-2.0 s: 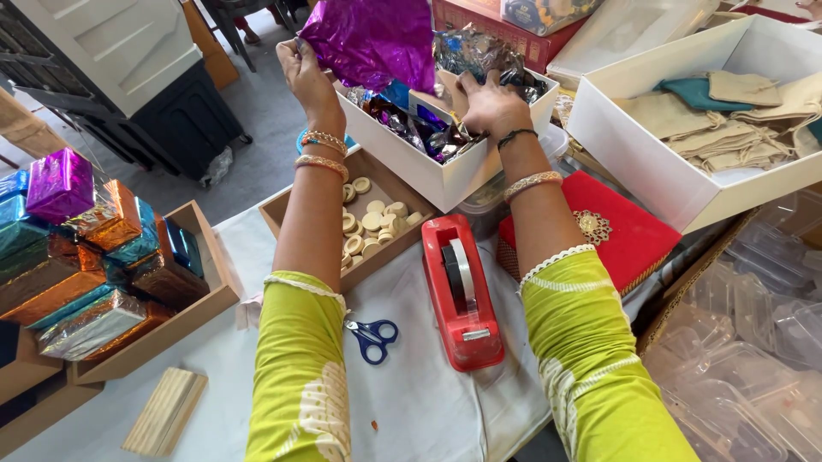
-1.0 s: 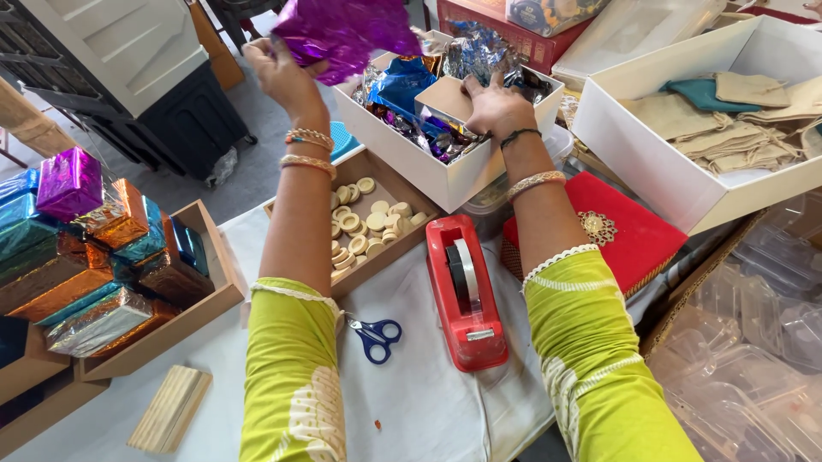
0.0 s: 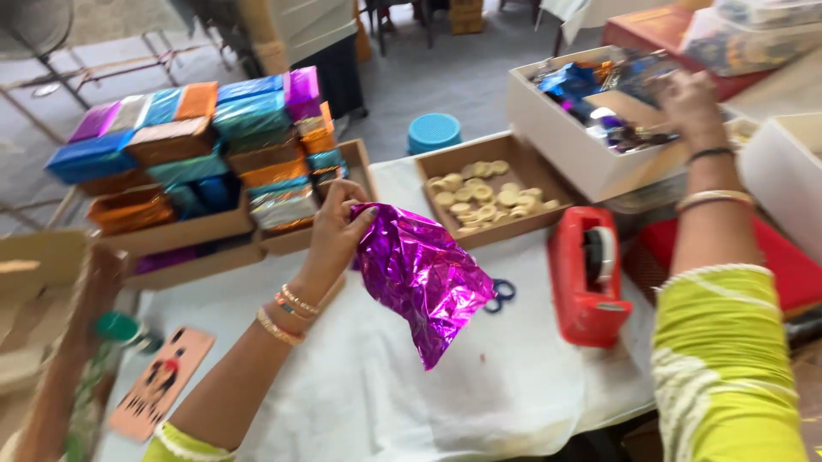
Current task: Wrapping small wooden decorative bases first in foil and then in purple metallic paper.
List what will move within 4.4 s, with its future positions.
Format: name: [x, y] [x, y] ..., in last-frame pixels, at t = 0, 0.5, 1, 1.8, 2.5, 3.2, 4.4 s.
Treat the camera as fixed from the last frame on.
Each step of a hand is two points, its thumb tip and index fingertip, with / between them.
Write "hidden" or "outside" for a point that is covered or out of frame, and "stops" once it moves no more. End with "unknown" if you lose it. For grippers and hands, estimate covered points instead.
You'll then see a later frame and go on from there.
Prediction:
purple metallic foil sheet with silver backing: [420, 280] [345, 315] [365, 316] [379, 261] [401, 315] [413, 310] [404, 320]
left hand: [374, 212]/[362, 197] [333, 245]/[324, 227] [350, 263]/[334, 227] [354, 286]/[340, 271] [383, 345]/[377, 338] [372, 333]/[354, 325] [368, 285]/[362, 273]
right hand: [654, 84]/[665, 83] [407, 225]/[384, 206] [365, 271]/[350, 250] [396, 229]/[389, 215] [402, 278]/[395, 266] [421, 273]/[416, 246] [413, 322]/[386, 266]

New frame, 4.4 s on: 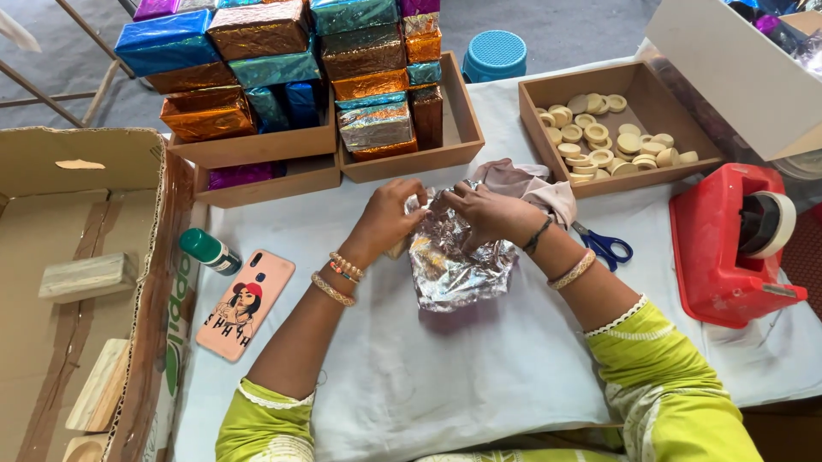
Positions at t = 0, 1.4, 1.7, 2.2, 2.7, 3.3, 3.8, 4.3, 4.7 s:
purple metallic foil sheet with silver backing: [460, 254] [451, 251] [450, 251] [451, 231] [451, 241] [444, 239] [450, 247] [412, 242] [413, 242]
small rectangular wooden base: [398, 244] [398, 244] [398, 244] [398, 244] [398, 244] [398, 244] [398, 244] [374, 197] [360, 171]
left hand: [426, 213]/[420, 200] [391, 187]/[400, 177] [399, 196]/[399, 174] [418, 208]/[423, 171] [408, 197]/[419, 186] [393, 193]/[390, 171] [407, 251]/[392, 182] [369, 251]/[374, 180] [346, 207]/[327, 145]
right hand: [467, 257]/[442, 194] [423, 244]/[412, 193] [416, 235]/[407, 192] [418, 204]/[414, 196] [432, 185]/[421, 190] [427, 197]/[420, 191] [421, 237]/[414, 196] [429, 250]/[417, 197] [429, 250]/[414, 195]

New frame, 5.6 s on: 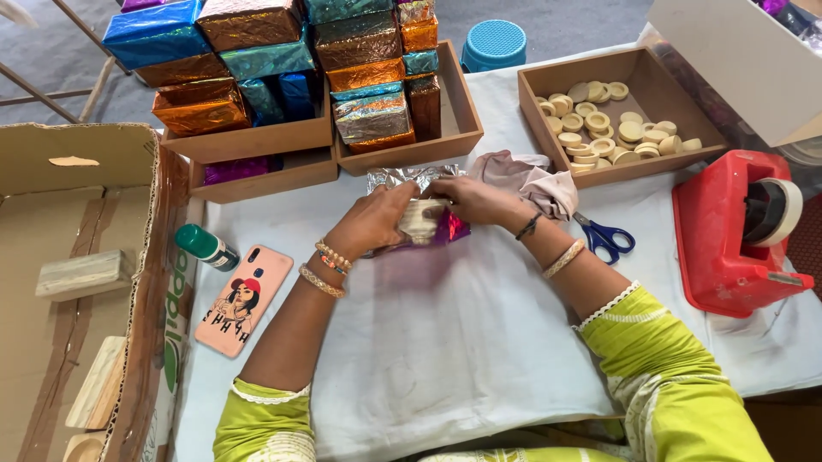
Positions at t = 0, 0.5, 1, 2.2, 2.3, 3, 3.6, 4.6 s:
purple metallic foil sheet with silver backing: [419, 212] [413, 214] [416, 230] [406, 205] [407, 206] [413, 211] [415, 204] [414, 204]
left hand: [404, 236]/[414, 195] [387, 251]/[399, 189] [382, 252]/[394, 183] [417, 291]/[416, 246] [419, 279]/[419, 249] [388, 209]/[379, 205] [386, 207]/[377, 201] [374, 212]/[402, 199]
right hand: [432, 205]/[429, 194] [431, 245]/[412, 208] [445, 254]/[419, 205] [441, 234]/[422, 195] [439, 235]/[421, 192] [452, 219]/[442, 207] [453, 201]/[449, 189] [455, 194]/[449, 179]

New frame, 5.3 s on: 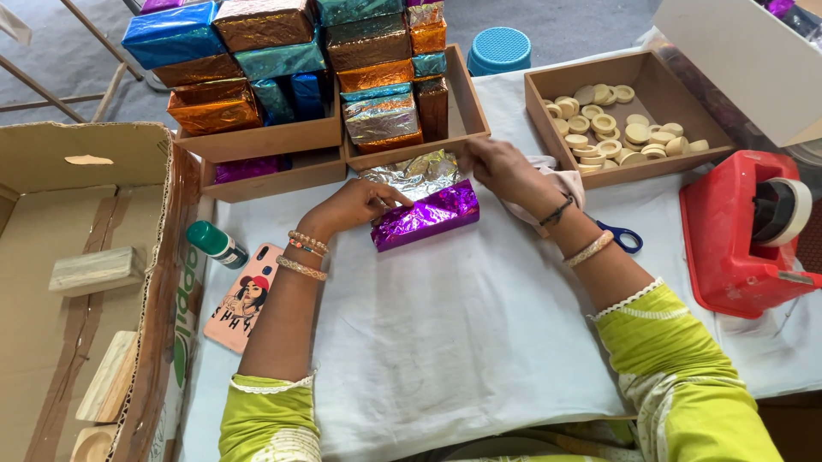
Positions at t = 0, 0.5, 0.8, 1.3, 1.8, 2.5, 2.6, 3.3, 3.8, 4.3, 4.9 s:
left hand: [385, 214]/[411, 203] [380, 219]/[408, 205] [377, 182]/[364, 178] [390, 187]/[389, 183] [385, 212]/[389, 205] [391, 233]/[403, 224] [392, 233]/[403, 225] [390, 233]/[405, 227] [394, 237]/[401, 224] [391, 215]/[388, 205] [396, 222]/[393, 218]
right hand: [470, 174]/[466, 169] [435, 220]/[421, 206] [433, 220]/[418, 203] [433, 222]/[419, 203] [433, 221]/[418, 207] [454, 185]/[455, 161] [453, 187]/[451, 155] [473, 215]/[473, 210] [484, 198]/[471, 178] [467, 189]/[466, 178] [467, 195]/[465, 189]

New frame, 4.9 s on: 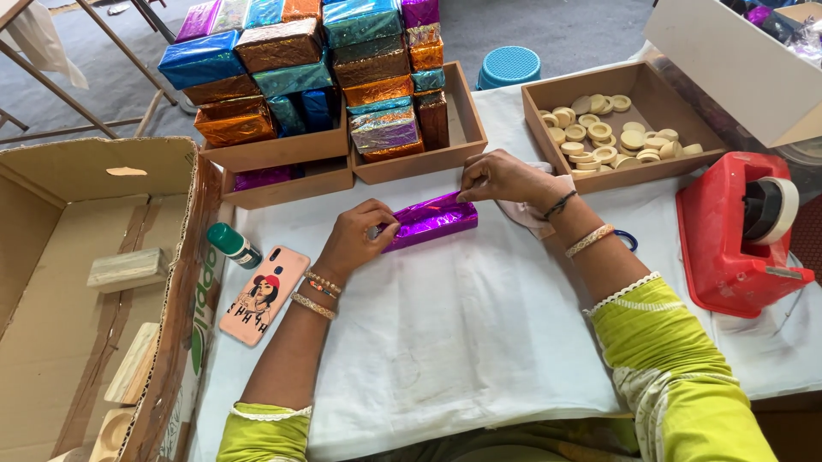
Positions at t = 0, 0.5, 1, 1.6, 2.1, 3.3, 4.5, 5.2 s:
purple metallic foil sheet with silver backing: [430, 221] [430, 223] [431, 222] [421, 225] [419, 220] [412, 213] [421, 205] [423, 203]
left hand: [397, 227]/[394, 223] [395, 222]/[387, 216] [390, 236]/[399, 231] [398, 246]/[402, 232] [403, 239]/[401, 228] [417, 236]/[421, 213] [420, 238]/[428, 204] [420, 237]/[429, 204]
right hand: [464, 201]/[462, 196] [463, 206]/[458, 192] [475, 211]/[478, 213] [438, 228]/[429, 213] [443, 225]/[437, 216] [444, 212]/[445, 207] [804, 237]/[807, 243] [782, 245]/[789, 253]

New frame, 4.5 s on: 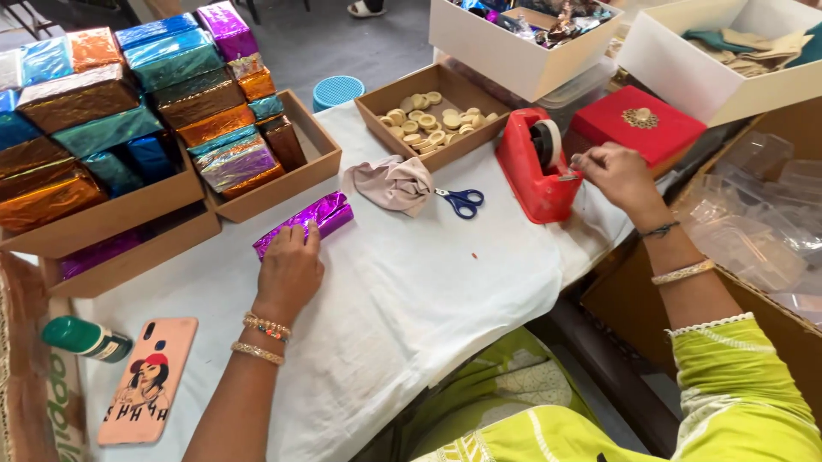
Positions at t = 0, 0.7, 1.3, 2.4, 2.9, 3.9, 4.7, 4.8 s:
left hand: [315, 256]/[311, 222] [314, 255]/[312, 221] [313, 257]/[312, 222] [314, 268]/[310, 232] [314, 270]/[311, 245] [311, 267]/[307, 229] stops
right hand: [579, 156]/[582, 160] [570, 167]/[576, 171] [575, 182]/[587, 170] [392, 214]/[399, 215] [317, 225]/[323, 218] [339, 230]/[327, 217] [327, 236]/[324, 221] [326, 234]/[325, 219]

